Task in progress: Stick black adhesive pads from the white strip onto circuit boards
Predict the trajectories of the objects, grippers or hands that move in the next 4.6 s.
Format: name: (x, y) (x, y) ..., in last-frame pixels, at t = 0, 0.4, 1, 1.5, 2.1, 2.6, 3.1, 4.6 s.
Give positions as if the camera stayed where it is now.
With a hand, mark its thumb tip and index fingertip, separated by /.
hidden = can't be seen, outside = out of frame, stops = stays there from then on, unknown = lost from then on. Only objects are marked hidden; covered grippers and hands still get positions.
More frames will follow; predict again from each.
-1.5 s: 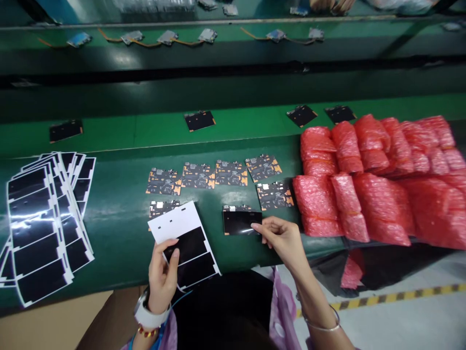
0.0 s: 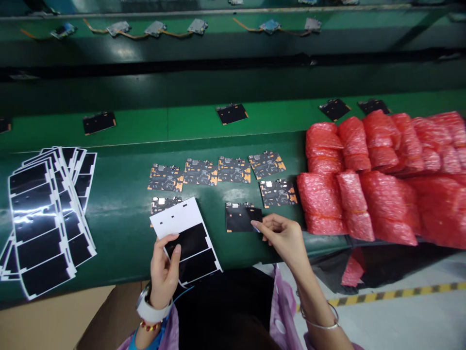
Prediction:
white backing strip with black pads: (186, 241) (185, 242) (186, 246) (222, 239) (216, 259) (219, 260) (221, 261) (210, 259)
circuit board: (242, 216) (244, 220) (204, 119) (360, 97) stops
circuit board: (278, 193) (278, 193) (278, 193) (278, 193) (278, 193) (278, 193) (265, 221) (260, 217)
black adhesive pad: (244, 220) (244, 222) (205, 119) (360, 99) stops
black adhesive pad: (187, 241) (184, 245) (167, 267) (223, 275) hidden (229, 288) (227, 270) (308, 236)
black adhesive pad: (197, 265) (196, 266) (199, 273) (225, 272) hidden hidden (226, 277) (210, 252)
black adhesive pad: hidden hidden hidden hidden hidden hidden (227, 309) (218, 283)
left hand: (177, 246)/(175, 236) (177, 246)/(173, 236) (174, 253)/(164, 236) (217, 264)/(218, 246) (222, 282)/(229, 276) unknown
right hand: (252, 220)/(261, 228) (244, 220)/(265, 217) (214, 116)/(231, 106) (230, 243)/(238, 224) (239, 275)/(225, 281) (258, 240)/(253, 203) (273, 241)/(261, 226) (276, 220)/(277, 225)

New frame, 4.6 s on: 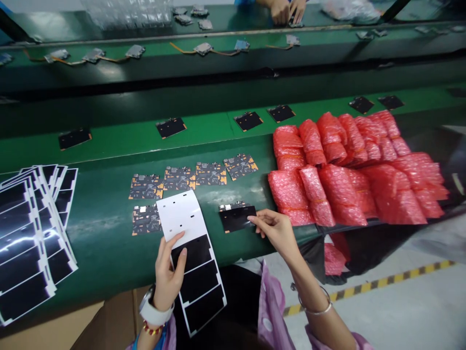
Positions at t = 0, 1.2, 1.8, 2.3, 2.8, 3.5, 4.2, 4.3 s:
white backing strip with black pads: (191, 261) (192, 261) (192, 261) (192, 261) (190, 251) (202, 253) (200, 248) (201, 248)
circuit board: (237, 216) (237, 216) (237, 216) (235, 220) (305, 107) stops
black adhesive pad: (239, 219) (237, 219) (236, 218) (233, 221) (305, 108) stops
black adhesive pad: (191, 254) (192, 254) (192, 254) (191, 255) (189, 259) (200, 239) (233, 203) (182, 236)
left hand: (183, 249)/(183, 235) (183, 248)/(183, 234) (183, 248)/(183, 233) (183, 250)/(183, 236) (178, 253)/(177, 238) (198, 262)/(202, 246) (189, 267)/(172, 244) (184, 266)/(182, 243)
right hand: (249, 217)/(253, 222) (248, 217)/(253, 223) (246, 217)/(253, 222) (232, 219)/(251, 213) unknown

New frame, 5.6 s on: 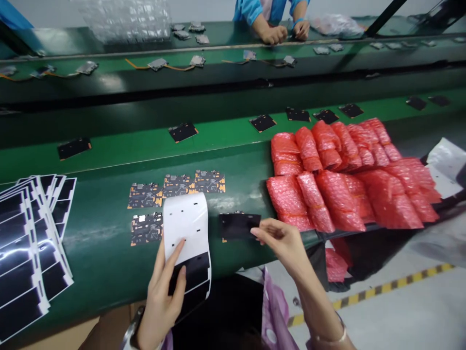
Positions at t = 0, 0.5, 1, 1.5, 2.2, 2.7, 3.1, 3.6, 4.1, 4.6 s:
white backing strip with black pads: (187, 248) (187, 247) (187, 247) (187, 247) (187, 235) stops
black adhesive pad: (241, 227) (237, 228) (236, 228) (236, 227) (238, 227) (239, 229) (239, 233) (249, 239) (240, 227) (239, 227)
black adhesive pad: (191, 271) (191, 269) (191, 270) (191, 270) (185, 263) stops
left hand: (183, 267)/(184, 241) (182, 264)/(177, 245) (182, 265)/(175, 244) (182, 264)/(175, 244) (225, 259)/(227, 235) (226, 257)/(229, 232) (236, 242)/(233, 211) (240, 244)/(230, 207) (225, 263)/(224, 243) (223, 261)/(224, 244)
right hand: (249, 230)/(257, 238) (248, 226)/(255, 235) (247, 227)/(255, 235) (247, 227)/(255, 235) (249, 228)/(255, 236) (254, 237)/(255, 243) (249, 235)/(255, 244) (269, 239)/(269, 243) (252, 226)/(256, 231) (251, 226)/(256, 231)

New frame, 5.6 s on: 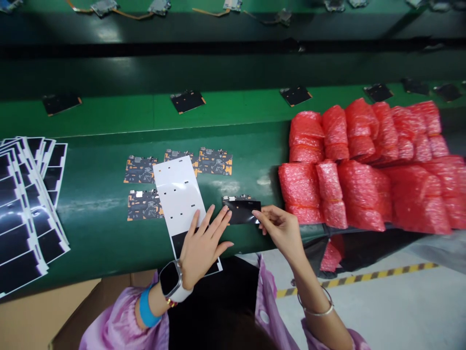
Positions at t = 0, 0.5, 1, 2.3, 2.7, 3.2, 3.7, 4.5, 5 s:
white backing strip with black pads: (185, 214) (185, 214) (182, 230) (189, 258) (188, 253) (183, 254) (198, 238) (188, 222) (179, 199)
circuit board: (240, 209) (240, 209) (242, 133) (346, 82) stops
circuit board: (215, 161) (215, 161) (215, 161) (223, 191) (228, 197) stops
black adhesive pad: (242, 212) (243, 215) (241, 133) (346, 83) stops
black adhesive pad: (181, 242) (181, 242) (186, 246) (188, 267) (197, 260) (196, 267) (217, 238) (191, 255) (215, 222)
left hand: (231, 240)/(231, 213) (227, 236)/(231, 212) (159, 258)/(160, 243) (166, 284)/(172, 274) (172, 329)/(192, 284) (187, 312)/(197, 315) (177, 286)/(160, 262) (163, 273)/(173, 245) (168, 249)/(177, 222)
right hand: (253, 211)/(257, 217) (249, 211)/(266, 209) (262, 120)/(268, 121) (225, 217)/(218, 199) (195, 349)/(179, 331) (214, 320)/(192, 311) (249, 228)/(242, 235) (214, 251)/(217, 240) (232, 219)/(232, 224)

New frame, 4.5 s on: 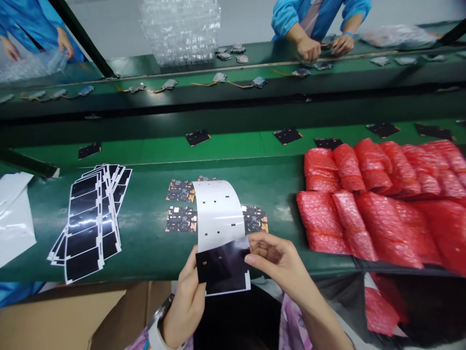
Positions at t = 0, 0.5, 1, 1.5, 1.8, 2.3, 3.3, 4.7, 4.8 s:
white backing strip with black pads: (221, 231) (211, 215) (185, 215) (201, 204) (206, 203) stops
circuit board: (253, 220) (253, 220) (253, 220) (257, 229) (250, 224) stops
black adhesive pad: (223, 260) (242, 233) (256, 216) (258, 221) (250, 216) (248, 217) (251, 225) stops
left hand: (200, 272)/(212, 246) (201, 256)/(210, 232) (183, 247)/(179, 231) (196, 240)/(189, 221) (241, 259)/(251, 241) (252, 257)/(251, 237) (233, 258)/(236, 240) (235, 258)/(238, 235) (234, 258)/(238, 236)
right hand: (244, 253)/(245, 247) (257, 232)/(257, 238) (267, 222)/(271, 229) (267, 224)/(269, 230) (257, 222)/(258, 226) (262, 219)/(261, 229) (266, 229)/(270, 233) stops

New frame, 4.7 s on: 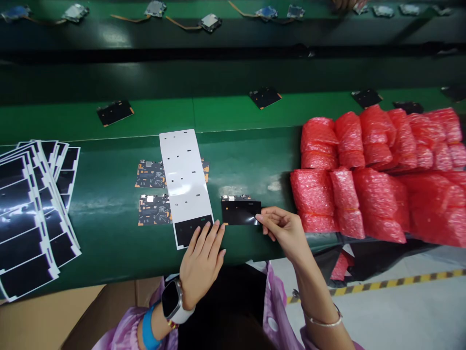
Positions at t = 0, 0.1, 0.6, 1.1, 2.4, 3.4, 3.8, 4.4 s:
white backing strip with black pads: (186, 189) (186, 189) (186, 189) (186, 189) (184, 214) (168, 212) (167, 212) (163, 213)
circuit board: (239, 209) (239, 209) (239, 209) (235, 210) (300, 102) stops
circuit board: (205, 171) (205, 171) (205, 171) (205, 171) (225, 208) (232, 214) stops
black adhesive pad: (242, 212) (242, 212) (240, 213) (235, 215) (300, 104) stops
left hand: (222, 247)/(226, 224) (221, 248)/(225, 225) (230, 238)/(232, 213) (218, 231)/(226, 212) (182, 267)/(180, 249) (204, 274)/(212, 289) (207, 272)/(216, 285) (205, 272)/(215, 284)
right hand: (257, 214)/(260, 217) (257, 215)/(259, 217) (254, 216)/(258, 218) (252, 235)/(245, 220) (234, 229)/(228, 212) (222, 283)/(212, 274) (225, 282)/(210, 277) (218, 286)/(209, 273)

